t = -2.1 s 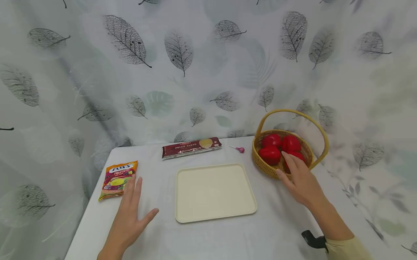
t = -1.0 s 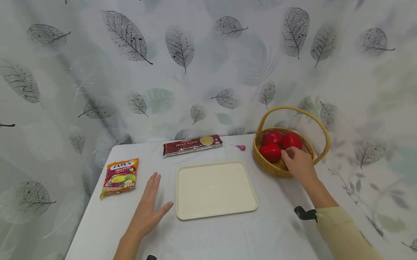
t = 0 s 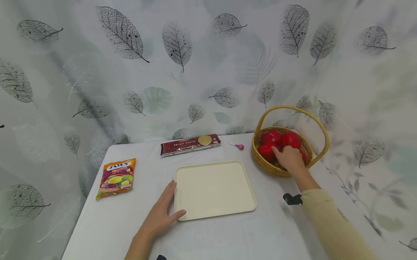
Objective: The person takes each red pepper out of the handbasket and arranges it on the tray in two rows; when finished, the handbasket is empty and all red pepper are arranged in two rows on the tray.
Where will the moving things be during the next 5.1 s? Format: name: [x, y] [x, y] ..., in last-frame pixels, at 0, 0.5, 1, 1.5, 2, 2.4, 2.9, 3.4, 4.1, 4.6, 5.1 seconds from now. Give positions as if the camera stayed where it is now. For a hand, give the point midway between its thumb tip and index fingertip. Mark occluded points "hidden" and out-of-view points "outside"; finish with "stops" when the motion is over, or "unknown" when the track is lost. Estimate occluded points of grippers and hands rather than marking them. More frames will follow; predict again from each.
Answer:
red bell pepper: [267, 152] [267, 150] [265, 150] [265, 147] [266, 147] [265, 146] [268, 142] [266, 140] [249, 141] [239, 146] [230, 148]
right hand: [278, 155] [278, 148] [273, 147] [271, 147] [271, 148] [271, 146] [275, 141] [271, 138] [257, 140] [245, 144] [236, 145]

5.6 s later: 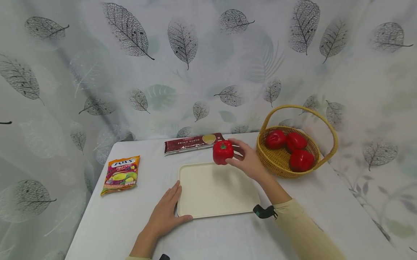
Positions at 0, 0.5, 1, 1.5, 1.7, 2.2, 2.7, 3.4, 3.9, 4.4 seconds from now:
red bell pepper: [223, 152] [211, 157] [203, 158] [195, 163] [194, 163] [191, 167] stops
right hand: [229, 150] [216, 154] [208, 156] [201, 160] [199, 160] [196, 164] [196, 165] [195, 167] [197, 166] [203, 164]

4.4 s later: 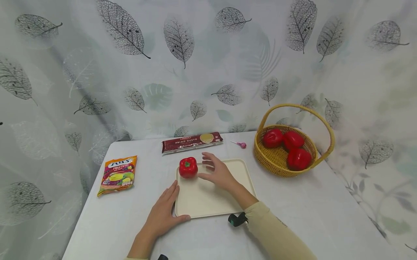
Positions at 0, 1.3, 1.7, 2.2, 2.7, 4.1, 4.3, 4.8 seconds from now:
right hand: [201, 163] [217, 155] [220, 154] [229, 150] [241, 144] [272, 136] [274, 136] [279, 137]

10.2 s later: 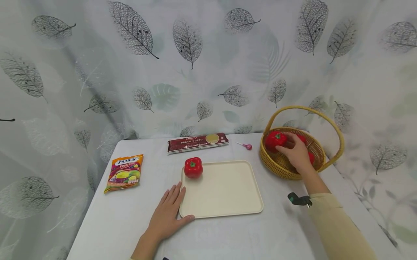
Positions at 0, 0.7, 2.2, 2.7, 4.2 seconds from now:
red bell pepper: [276, 141] [275, 140] [260, 146] [254, 149] [240, 159]
right hand: [282, 139] [282, 139] [266, 144] [261, 147] [247, 156]

